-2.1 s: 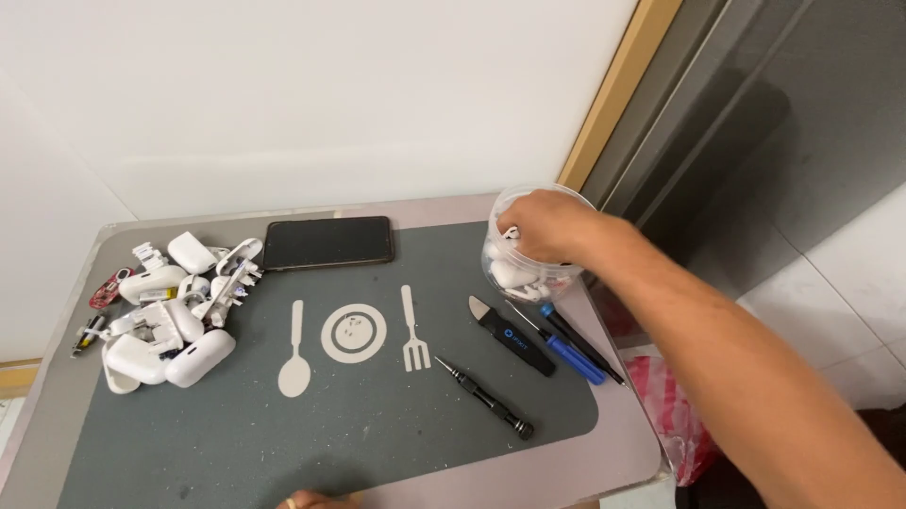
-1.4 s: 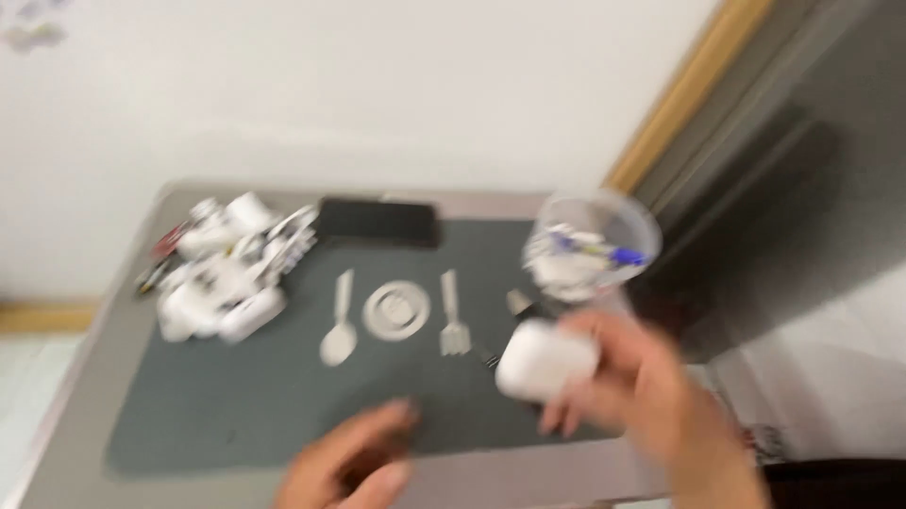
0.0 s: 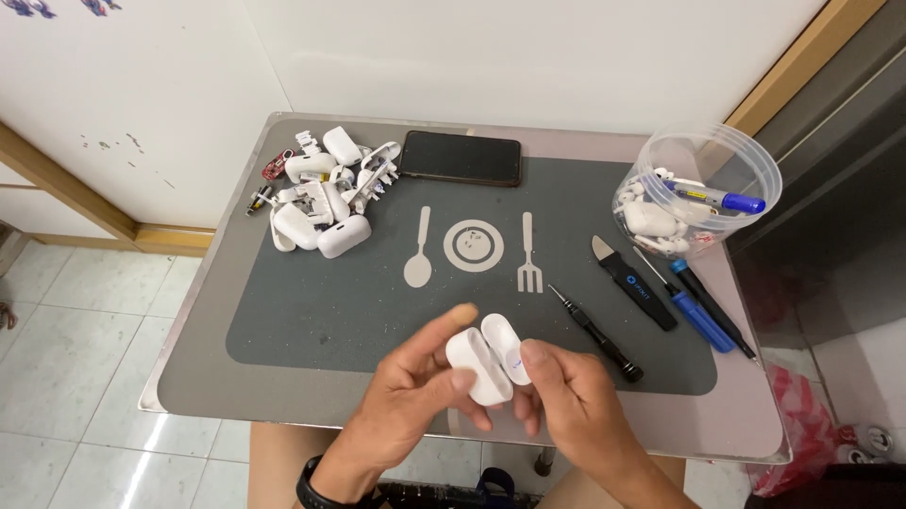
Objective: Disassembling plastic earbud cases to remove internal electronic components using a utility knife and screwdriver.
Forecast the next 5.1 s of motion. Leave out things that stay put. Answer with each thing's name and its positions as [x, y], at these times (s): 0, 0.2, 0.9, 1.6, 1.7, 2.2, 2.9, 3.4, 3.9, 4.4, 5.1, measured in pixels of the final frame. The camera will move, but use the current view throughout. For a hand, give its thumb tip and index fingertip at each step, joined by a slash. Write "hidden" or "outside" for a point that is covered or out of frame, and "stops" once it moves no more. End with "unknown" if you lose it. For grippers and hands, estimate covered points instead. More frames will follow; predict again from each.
white earbud case shell: [483, 363] [484, 365] [453, 361] [453, 344] [457, 339] [454, 339] [477, 350] [458, 345] [453, 335] [420, 328] [242, 245]
black-handled pry knife: [633, 284] [633, 284] [633, 284] [616, 269] [589, 295] [502, 389] [513, 387] [490, 374] [494, 352] [508, 324] [563, 352]
white inner electronics housing: hidden hidden hidden hidden hidden hidden hidden hidden [474, 330] [466, 326] [502, 325]
left hand: [473, 380]/[481, 316] [469, 380]/[494, 328] [424, 315]/[453, 316] [415, 310]/[444, 307] [417, 311]/[444, 305] [419, 314]/[445, 301] [480, 334]/[480, 315] [457, 316]/[463, 317] [437, 308]/[451, 312] [403, 298]/[429, 287] [226, 234]/[237, 229]
right hand: [528, 349]/[520, 402] [530, 346]/[526, 396] [597, 344]/[621, 313] [628, 290]/[624, 263] [594, 346]/[598, 305] [512, 405]/[504, 429] [509, 392]/[514, 415] [481, 383]/[517, 409] [484, 364]/[511, 391] [475, 339]/[484, 334] [540, 342]/[557, 292]

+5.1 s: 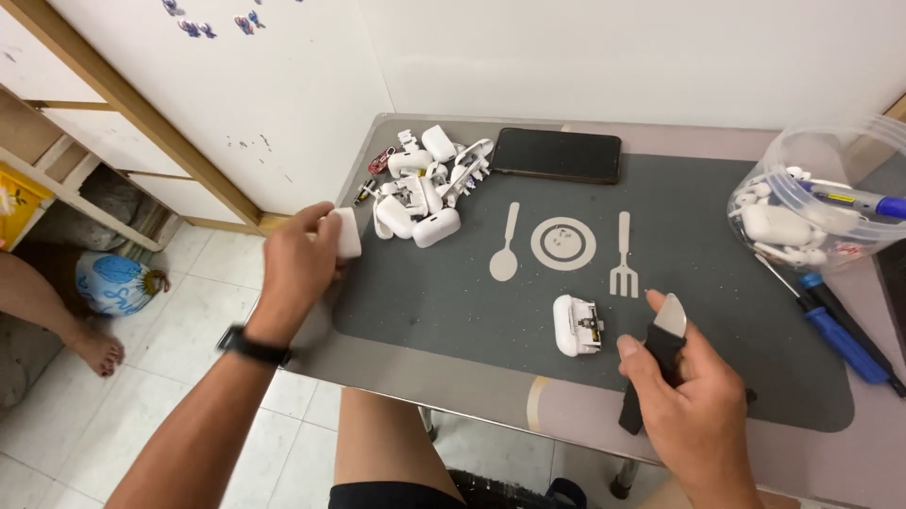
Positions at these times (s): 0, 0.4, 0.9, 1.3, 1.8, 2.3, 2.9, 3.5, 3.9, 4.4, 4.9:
white earbud case shell: [345, 233] [361, 225] stops
black-handled pry knife: [654, 361] [671, 371] [675, 350] [643, 350] [643, 350] [638, 347] [556, 383] [553, 385] [550, 384] [547, 417] [541, 419]
white earbud case lid: [565, 325] [565, 325] [569, 329] [541, 311] [526, 330] [518, 335] [516, 333] [515, 337] [522, 338] [533, 343] [525, 335]
left hand: [335, 222]/[343, 218] [363, 207]/[356, 191] [578, 361]/[593, 290] [548, 337]/[561, 279] [530, 324]/[541, 316] [526, 320]/[516, 319] [510, 309]/[528, 292] [507, 309]/[526, 299] [520, 320]/[540, 304] [529, 313]/[555, 320] [517, 302]/[543, 327]
right hand: [627, 349]/[650, 299] [645, 348]/[682, 300] [627, 356]/[637, 328] [588, 342]/[596, 297] [705, 337]/[720, 307] [651, 373]/[674, 300] [568, 408]/[559, 366] [560, 404]/[555, 359] [556, 399]/[556, 362] [549, 382]/[538, 422] [528, 367]/[519, 391]

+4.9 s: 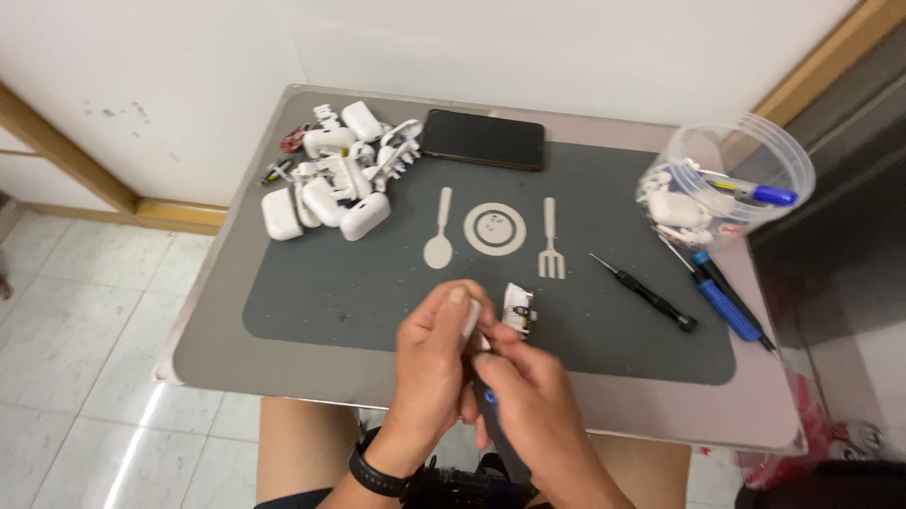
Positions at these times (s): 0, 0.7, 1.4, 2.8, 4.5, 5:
black-handled pry knife: [491, 403] [492, 422] [621, 352] [617, 301] stops
black precision screwdriver: [646, 294] [646, 294] [646, 294] [646, 294] hidden [655, 352]
white earbud case lid: [470, 321] [460, 325] [296, 278] [262, 187] stops
white inner lid liner: hidden [460, 338] hidden [316, 250] stops
left hand: [460, 288]/[487, 311] [461, 283]/[479, 304] [301, 264]/[295, 241] [509, 349]/[478, 298] [395, 364]/[414, 338] [357, 283]/[355, 287]
right hand: [472, 352]/[465, 378] [466, 349]/[461, 401] [600, 323]/[582, 318] [650, 378]/[651, 336] unknown

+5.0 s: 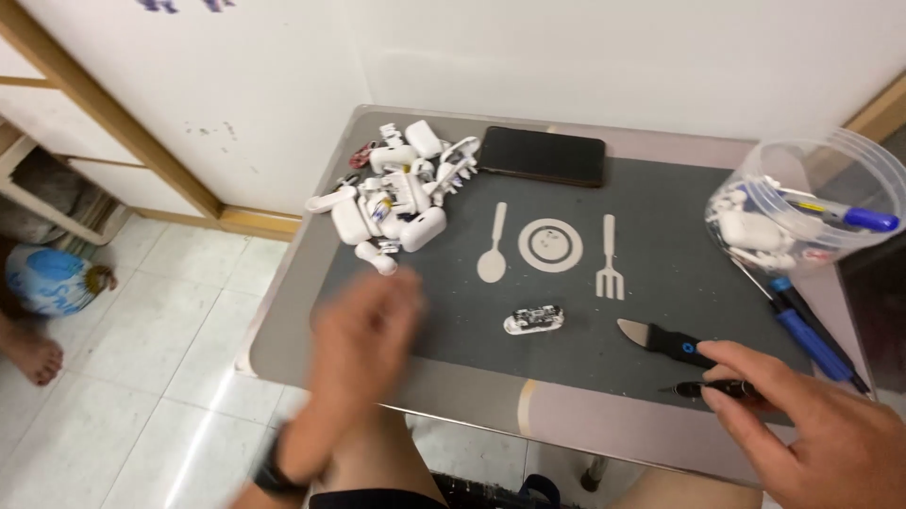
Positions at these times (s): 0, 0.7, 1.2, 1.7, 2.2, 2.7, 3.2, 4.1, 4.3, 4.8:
black precision screwdriver: [722, 389] [651, 349] [651, 333] [645, 330] [627, 321] [611, 312] [609, 317] [597, 324] [611, 313] [611, 312]
white inner electronics housing: [534, 321] [555, 361] [557, 356] [556, 357] stops
small black circuit board: [535, 317] [554, 360] stops
left hand: [414, 295]/[412, 297] [549, 375]/[557, 322] [554, 374]/[542, 331] [552, 373]/[544, 335] [540, 376]/[543, 344] [537, 379]/[541, 349] stops
right hand: [714, 401]/[701, 340] [647, 340]/[652, 321] [644, 323]/[650, 304] [640, 319]/[645, 301] [572, 315]/[615, 341] [590, 320]/[580, 299] [603, 316]/[565, 287] [597, 334]/[557, 283] [598, 324]/[561, 269] [599, 319]/[562, 263]

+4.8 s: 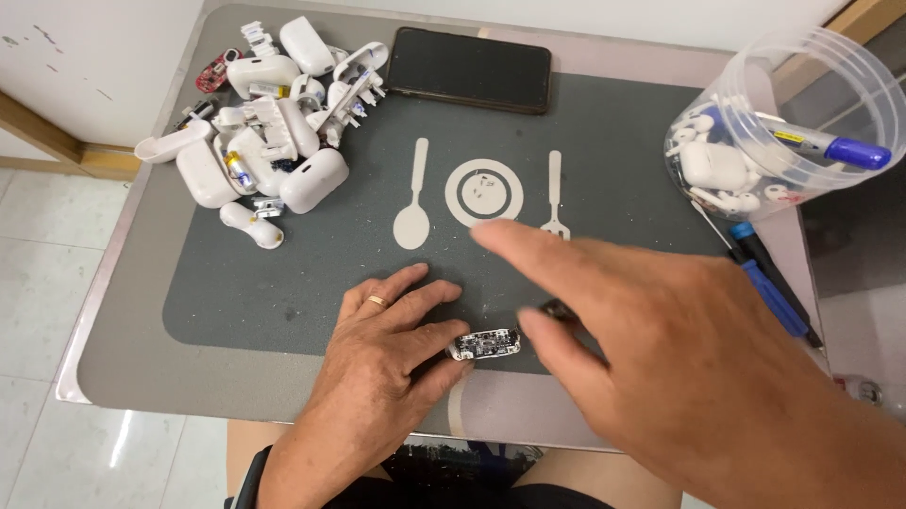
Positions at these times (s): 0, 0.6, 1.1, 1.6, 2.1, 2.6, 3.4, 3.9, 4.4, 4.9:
black precision screwdriver: [555, 311] [557, 319] [550, 324] [555, 333] [597, 334] [647, 334] [646, 360] [606, 351] [595, 349] [595, 349]
white inner electronics housing: [484, 345] [484, 343] [481, 342] [471, 340] [486, 341] [490, 340] [486, 346] [486, 346] [475, 379] [473, 366]
small black circuit board: [484, 342] [484, 340] [483, 339] [471, 339] [486, 340] [488, 337] [486, 343] [486, 343] [474, 334] [421, 302]
left hand: [468, 363]/[468, 333] [466, 362]/[466, 336] [464, 363]/[467, 330] [468, 363]/[472, 315] [517, 357]/[520, 321] [519, 354]/[520, 309] [466, 187]/[447, 201] [476, 380]/[464, 298] [474, 353]/[482, 333] [408, 324]/[426, 317]
right hand: [539, 308]/[488, 231] [540, 337]/[499, 243] [541, 327]/[490, 243] [542, 329]/[495, 242] [575, 326]/[504, 241] [616, 319]/[560, 235] [662, 342]/[674, 304] [606, 346]/[612, 333] [512, 361]/[527, 326] [490, 371]/[494, 371]

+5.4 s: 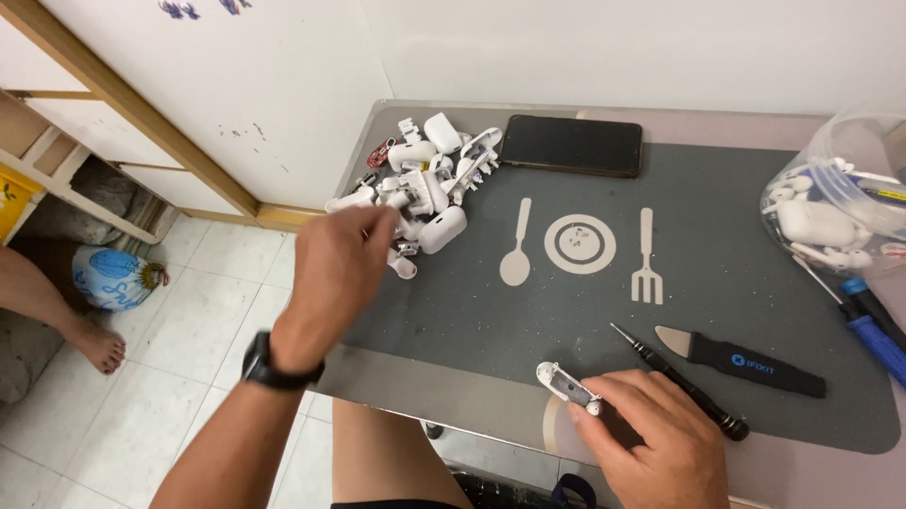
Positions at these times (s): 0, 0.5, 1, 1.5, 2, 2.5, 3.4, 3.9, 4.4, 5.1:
white inner electronics housing: [568, 387] [564, 379] [581, 382] [599, 370] [579, 377] [384, 158] hidden hidden hidden hidden
white earbud case: [815, 223] [815, 223] [815, 223] [815, 223] [815, 223] [815, 223] [815, 223] [815, 223] [815, 223] [792, 262]
left hand: [388, 221]/[360, 249] [545, 409]/[550, 338] [567, 397]/[590, 377] [552, 363]/[563, 327] [571, 371]/[572, 343] [367, 150]/[368, 159] [451, 350]/[459, 344] [439, 364]/[440, 361] unknown
right hand: [585, 393]/[585, 391] [581, 395]/[575, 377] [590, 400]/[581, 355] [612, 385]/[612, 335] [598, 401]/[614, 359] [613, 387]/[605, 348] outside/[895, 267] outside/[887, 189] outside/[879, 193] [815, 284]/[890, 215]

